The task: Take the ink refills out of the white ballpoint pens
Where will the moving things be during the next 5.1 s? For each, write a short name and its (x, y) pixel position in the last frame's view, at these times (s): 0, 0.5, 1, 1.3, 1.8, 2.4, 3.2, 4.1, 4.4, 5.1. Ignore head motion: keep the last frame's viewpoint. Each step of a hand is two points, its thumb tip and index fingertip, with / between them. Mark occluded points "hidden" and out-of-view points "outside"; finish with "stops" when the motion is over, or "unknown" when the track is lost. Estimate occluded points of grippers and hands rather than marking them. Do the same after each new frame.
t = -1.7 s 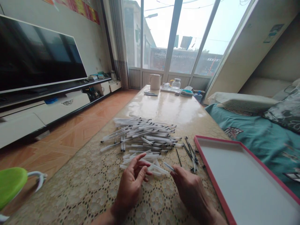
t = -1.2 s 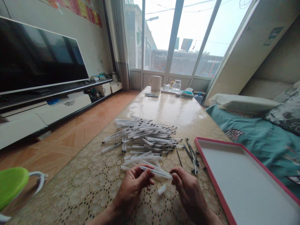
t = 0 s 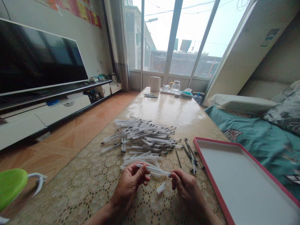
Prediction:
white ballpoint pen: (154, 170) (154, 169) (154, 170) (154, 169) (154, 170) (152, 167) (146, 162) (146, 161) hidden hidden
left hand: (147, 167)/(148, 167) (147, 167)/(148, 167) (148, 167)/(148, 167) (148, 167)/(148, 167) (148, 167)/(148, 167) (146, 165)/(146, 166) (143, 163)/(142, 161) unknown
right hand: (172, 176)/(171, 183) (172, 175)/(171, 181) (173, 175)/(171, 181) (172, 175)/(169, 176) (173, 175)/(171, 183) (172, 173)/(173, 175) (202, 158)/(203, 160) (169, 166)/(165, 167) (162, 152)/(158, 155) (165, 152)/(161, 154)

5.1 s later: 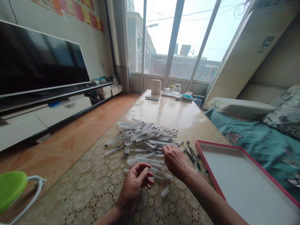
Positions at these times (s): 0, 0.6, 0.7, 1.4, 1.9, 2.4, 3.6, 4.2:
white ballpoint pen: (155, 156) (162, 168) (164, 169) (166, 183) (168, 187) (168, 187) (164, 180) (159, 172)
left hand: (151, 168)/(151, 168) (152, 167)/(149, 161) (152, 167)/(149, 162) (160, 184)/(160, 184) (162, 187)/(159, 195) (159, 180)/(156, 198) (163, 181)/(164, 178) (151, 168)/(152, 168)
right hand: (169, 155)/(164, 157) (181, 173)/(184, 178) (182, 173)/(184, 178) (171, 187)/(171, 190) (170, 191)/(177, 198) (174, 190)/(182, 195) (165, 183)/(166, 187) (178, 175)/(178, 188)

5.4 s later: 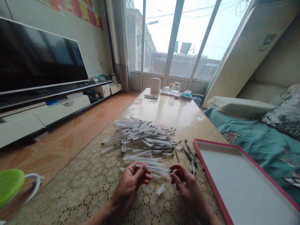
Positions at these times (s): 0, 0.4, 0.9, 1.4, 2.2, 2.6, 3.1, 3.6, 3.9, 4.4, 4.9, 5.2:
white ballpoint pen: (155, 169) (154, 169) (154, 169) (155, 169) (155, 169) (155, 169) (154, 168) (153, 167) (144, 161) (146, 165) (142, 162) (144, 162)
thin black ink refill: hidden hidden hidden hidden hidden hidden hidden hidden (169, 164) (192, 156) hidden hidden
left hand: (147, 167)/(147, 167) (147, 167)/(147, 167) (147, 166)/(147, 167) (148, 167)/(147, 167) (147, 166)/(147, 167) (148, 167)/(147, 167) (147, 166)/(146, 167) (146, 166)/(145, 166) (138, 160)/(138, 160) (141, 163)/(140, 163) (139, 162)/(133, 152) (145, 166)/(143, 167)
right hand: (171, 173)/(170, 175) (172, 174)/(170, 176) (172, 173)/(170, 179) (172, 173)/(170, 177) (171, 174)/(169, 176) (172, 173)/(169, 177) (173, 172)/(174, 173) (173, 172)/(172, 175) (185, 170)/(182, 172) (199, 164)/(199, 164) (199, 160)/(197, 155) (176, 168)/(170, 165)

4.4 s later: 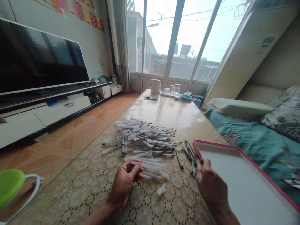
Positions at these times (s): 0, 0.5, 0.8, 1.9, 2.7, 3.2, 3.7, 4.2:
white ballpoint pen: hidden hidden hidden (158, 173) (164, 186) (164, 185) (173, 184) (171, 173)
left hand: (142, 163)/(140, 163) (140, 162)/(134, 153) (146, 167)/(144, 168) (151, 173)/(151, 171) (159, 180)/(157, 197) (159, 182)/(155, 197) (152, 173)/(151, 189) (151, 169)/(149, 157)
right hand: (199, 165)/(199, 165) (199, 161)/(197, 156) (176, 168)/(170, 166) (174, 176)/(171, 179) (164, 190)/(171, 193) (164, 189)/(170, 193) (175, 186)/(182, 192) (172, 177)/(173, 181)

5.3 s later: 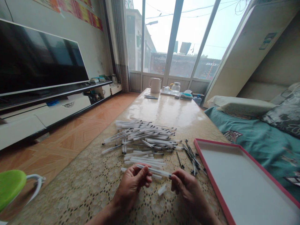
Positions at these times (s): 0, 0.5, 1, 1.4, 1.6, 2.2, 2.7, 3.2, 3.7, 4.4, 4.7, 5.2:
white ballpoint pen: (154, 171) (154, 170) (155, 170) (155, 170) (155, 170) (154, 170) (155, 170) (155, 171) (154, 169) (144, 163) (147, 165) (147, 165)
left hand: (149, 168)/(149, 168) (149, 168)/(150, 168) (149, 168)/(150, 168) (149, 168)/(150, 168) (149, 167)/(149, 167) (149, 168)/(150, 168) (150, 168)/(150, 168) (150, 167)/(150, 168) (149, 167)/(149, 167) (142, 163)/(141, 161) (146, 165)/(144, 159) (144, 164)/(140, 157)
right hand: (172, 176)/(173, 187) (172, 176)/(170, 182) (172, 175)/(171, 181) (172, 174)/(171, 182) (172, 175)/(170, 179) (173, 174)/(171, 182) (172, 175)/(169, 177) (173, 174)/(171, 183) (173, 173)/(175, 175) (201, 162)/(203, 165) (201, 160)/(202, 160) (174, 168)/(171, 165)

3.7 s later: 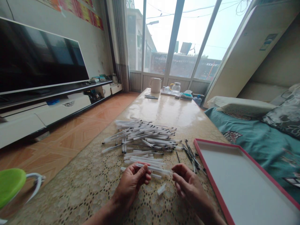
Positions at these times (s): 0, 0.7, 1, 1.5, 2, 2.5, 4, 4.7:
white ballpoint pen: (154, 169) (144, 163) (147, 165) (147, 164) hidden hidden hidden hidden
white ballpoint pen: hidden hidden hidden hidden (148, 152) (163, 159) (179, 169) (161, 179)
left hand: (149, 166)/(149, 166) (142, 162)/(141, 160) (146, 164)/(144, 159) (143, 163)/(140, 157) (147, 167)/(144, 167) (148, 167)/(145, 162) (150, 170)/(147, 183) (159, 180)/(161, 175)
right hand: (173, 173)/(174, 174) (201, 162)/(202, 164) (201, 160)/(201, 160) (174, 167)/(171, 165) (164, 154)/(160, 155) (180, 162)/(179, 161) (181, 172)/(185, 181) (162, 183)/(162, 188)

